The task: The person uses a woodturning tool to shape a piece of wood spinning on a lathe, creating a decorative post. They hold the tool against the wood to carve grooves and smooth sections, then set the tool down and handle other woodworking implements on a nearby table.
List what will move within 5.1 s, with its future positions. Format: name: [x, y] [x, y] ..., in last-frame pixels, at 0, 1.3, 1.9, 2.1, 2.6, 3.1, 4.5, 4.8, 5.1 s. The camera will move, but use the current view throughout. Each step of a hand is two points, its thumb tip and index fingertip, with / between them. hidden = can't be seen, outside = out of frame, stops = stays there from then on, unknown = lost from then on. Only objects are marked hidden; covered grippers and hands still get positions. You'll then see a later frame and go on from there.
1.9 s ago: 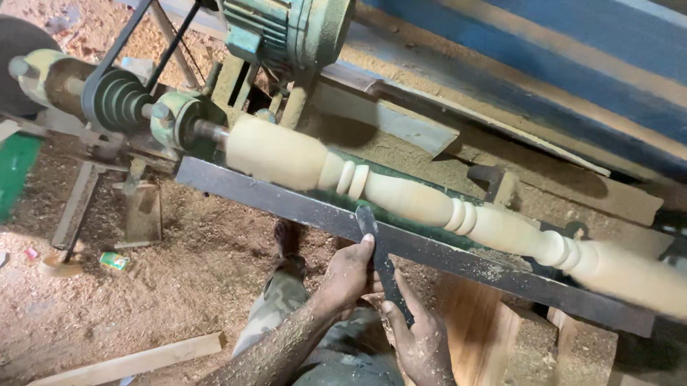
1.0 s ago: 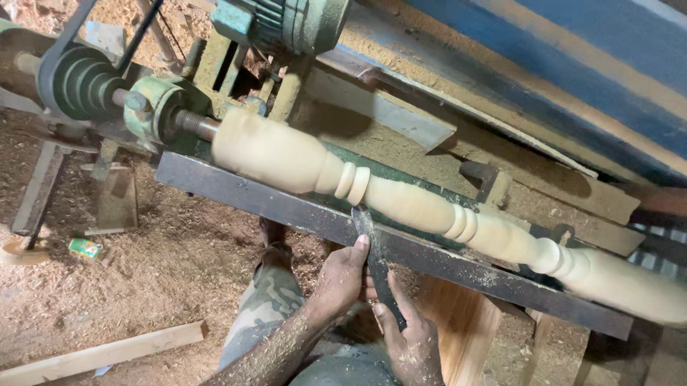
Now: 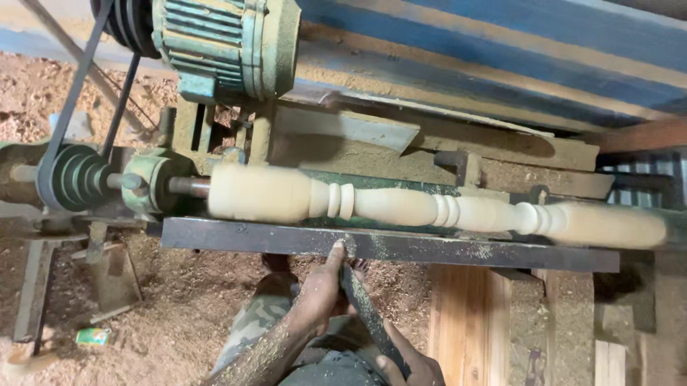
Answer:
narrow flat steel turning tool: [367, 311] outside outside outside outside hidden hidden hidden hidden
wide chisel with wooden handle: hidden outside outside outside outside outside [375, 321] stops
left hand: [337, 247]/[359, 275] outside outside outside outside [225, 330]/[243, 337] [369, 291]/[384, 310] [371, 289]/[384, 305] [371, 291]/[383, 303]
right hand: [383, 353]/[390, 317] outside outside outside outside/[50, 380] outside/[338, 358] [356, 352]/[377, 324] stops

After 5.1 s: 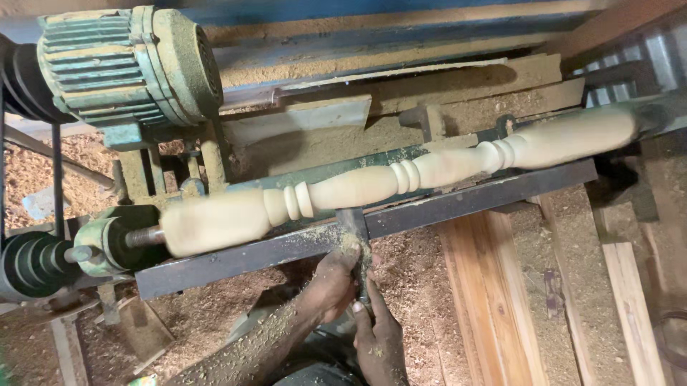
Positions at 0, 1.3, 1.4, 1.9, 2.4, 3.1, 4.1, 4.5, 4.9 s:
wide chisel with wooden handle: [361, 271] [362, 273] [358, 274] [345, 277] [342, 279] [341, 277] [344, 273] [347, 271] [353, 272]
left hand: [352, 247]/[367, 254] [358, 249]/[370, 256] [354, 251]/[366, 257] [339, 252]/[354, 259] [336, 253]/[355, 260] [337, 251]/[358, 261] [345, 249]/[363, 262] [347, 249]/[369, 263] [353, 248]/[374, 264]
right hand: [354, 306]/[369, 278] [361, 310]/[375, 278] [356, 311]/[370, 278] [342, 316]/[358, 283] [339, 313]/[356, 281] [337, 312]/[354, 279] [344, 311]/[359, 279] [347, 311]/[363, 281] [353, 309]/[368, 280]

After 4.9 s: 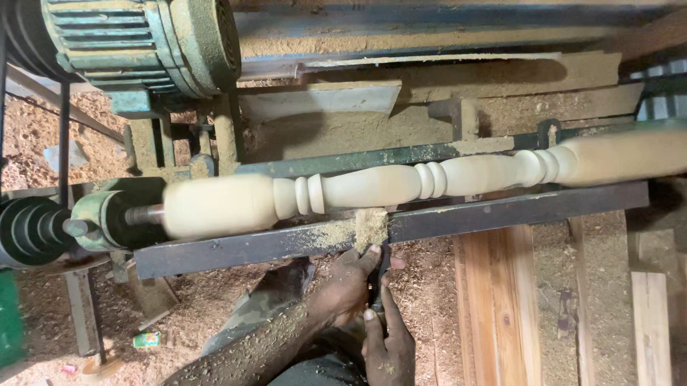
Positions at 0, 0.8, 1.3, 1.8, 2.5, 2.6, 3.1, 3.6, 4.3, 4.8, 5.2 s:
wide chisel with wooden handle: [374, 272] [384, 269] [391, 268] [401, 269] [413, 262] [414, 261] [421, 259] [429, 257] [408, 268] [389, 275] [372, 276]
left hand: [375, 245]/[396, 265] [384, 243]/[404, 264] [393, 242]/[412, 262] [400, 242]/[420, 260] [409, 236]/[427, 252] [409, 235]/[426, 250] [415, 234]/[436, 247] [411, 228]/[430, 235] [396, 239]/[415, 247] [380, 244]/[398, 258] [366, 245]/[390, 267]
right hand: [368, 309]/[386, 279] [378, 308]/[395, 277] [388, 307]/[403, 277] [398, 307]/[412, 274] [414, 300]/[424, 267] [416, 300]/[425, 267] [428, 295]/[433, 264] [442, 301]/[441, 266] [403, 308]/[417, 273] [382, 317]/[397, 283] [365, 319]/[383, 283]

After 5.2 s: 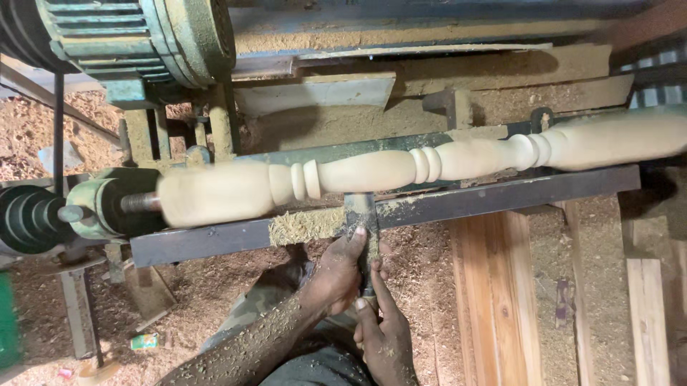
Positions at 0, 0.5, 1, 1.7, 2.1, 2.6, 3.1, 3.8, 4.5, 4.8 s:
wide chisel with wooden handle: [365, 259] [357, 260] [354, 260] [358, 259] [362, 259] [372, 259] [382, 258] [402, 254] [417, 247] [422, 244]
left hand: [358, 228]/[382, 250] [350, 230]/[372, 250] [349, 229]/[371, 251] [355, 229]/[375, 251] [359, 229]/[380, 253] [372, 230]/[390, 253] [379, 229]/[399, 250] [396, 222]/[418, 243] [410, 217]/[427, 224] [412, 216]/[427, 219]
right hand: [358, 301]/[376, 267] [347, 301]/[367, 271] [344, 300]/[364, 266] [350, 298]/[368, 267] [356, 300]/[373, 267] [367, 300]/[385, 266] [378, 297]/[393, 264] [401, 294]/[412, 262] [422, 287]/[427, 255] [430, 282]/[432, 248]

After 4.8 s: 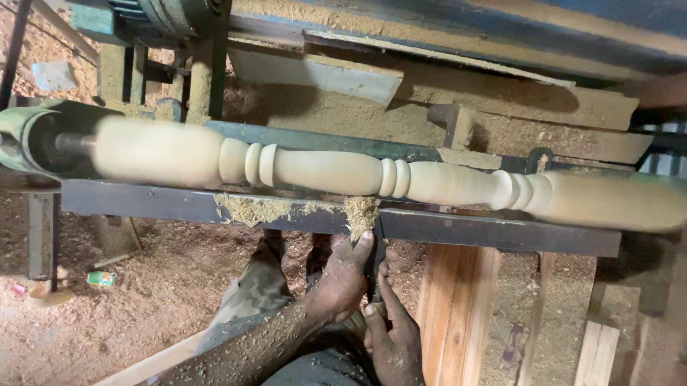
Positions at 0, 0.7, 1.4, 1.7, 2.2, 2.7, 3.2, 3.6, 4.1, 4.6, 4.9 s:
wide chisel with wooden handle: [371, 265] [391, 262] [402, 268] [416, 298] [382, 272] [382, 271] [399, 274] [407, 267] [410, 273] [429, 276] [445, 276]
left hand: [366, 234]/[383, 240] [380, 233]/[399, 242] [379, 226]/[401, 248] [368, 245]/[385, 264] [386, 258]/[389, 267] [387, 256]/[388, 271] [405, 244]/[420, 264] [412, 238]/[420, 253] [417, 245]/[426, 262] [434, 248]/[444, 262] [450, 250]/[461, 261]
right hand: [368, 305]/[383, 271] [398, 303]/[403, 264] [416, 308]/[417, 273] [403, 336]/[420, 308] [357, 311]/[387, 276] [359, 307]/[392, 276] [376, 308]/[402, 279] [390, 309]/[417, 270] [400, 311]/[417, 283] [420, 318]/[435, 280] [441, 317]/[451, 281]

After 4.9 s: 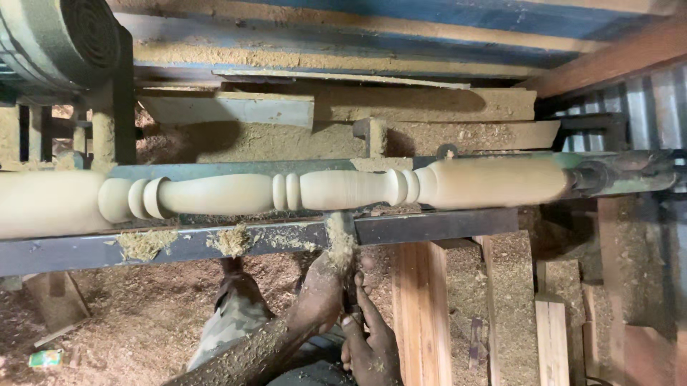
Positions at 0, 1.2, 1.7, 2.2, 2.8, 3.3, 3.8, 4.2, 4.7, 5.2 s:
wide chisel with wooden handle: [348, 277] [380, 270] [381, 267] [382, 267] [382, 269] [381, 269] [378, 270] [375, 270] [368, 272] [361, 273]
left hand: [346, 251]/[361, 260] [376, 244]/[383, 251] [378, 241]/[389, 254] [380, 239]/[391, 250] [379, 240]/[395, 258] [378, 240]/[394, 258] [374, 243]/[390, 258] [373, 243]/[388, 260] [366, 243]/[382, 260] [358, 244]/[373, 260]
right hand: [346, 317]/[360, 282] [384, 309]/[388, 273] [385, 307]/[391, 269] [384, 306]/[390, 270] [385, 307]/[389, 272] [383, 307]/[389, 274] [381, 308]/[387, 271] [378, 308]/[387, 274] [371, 310]/[378, 274] [361, 311]/[371, 282]

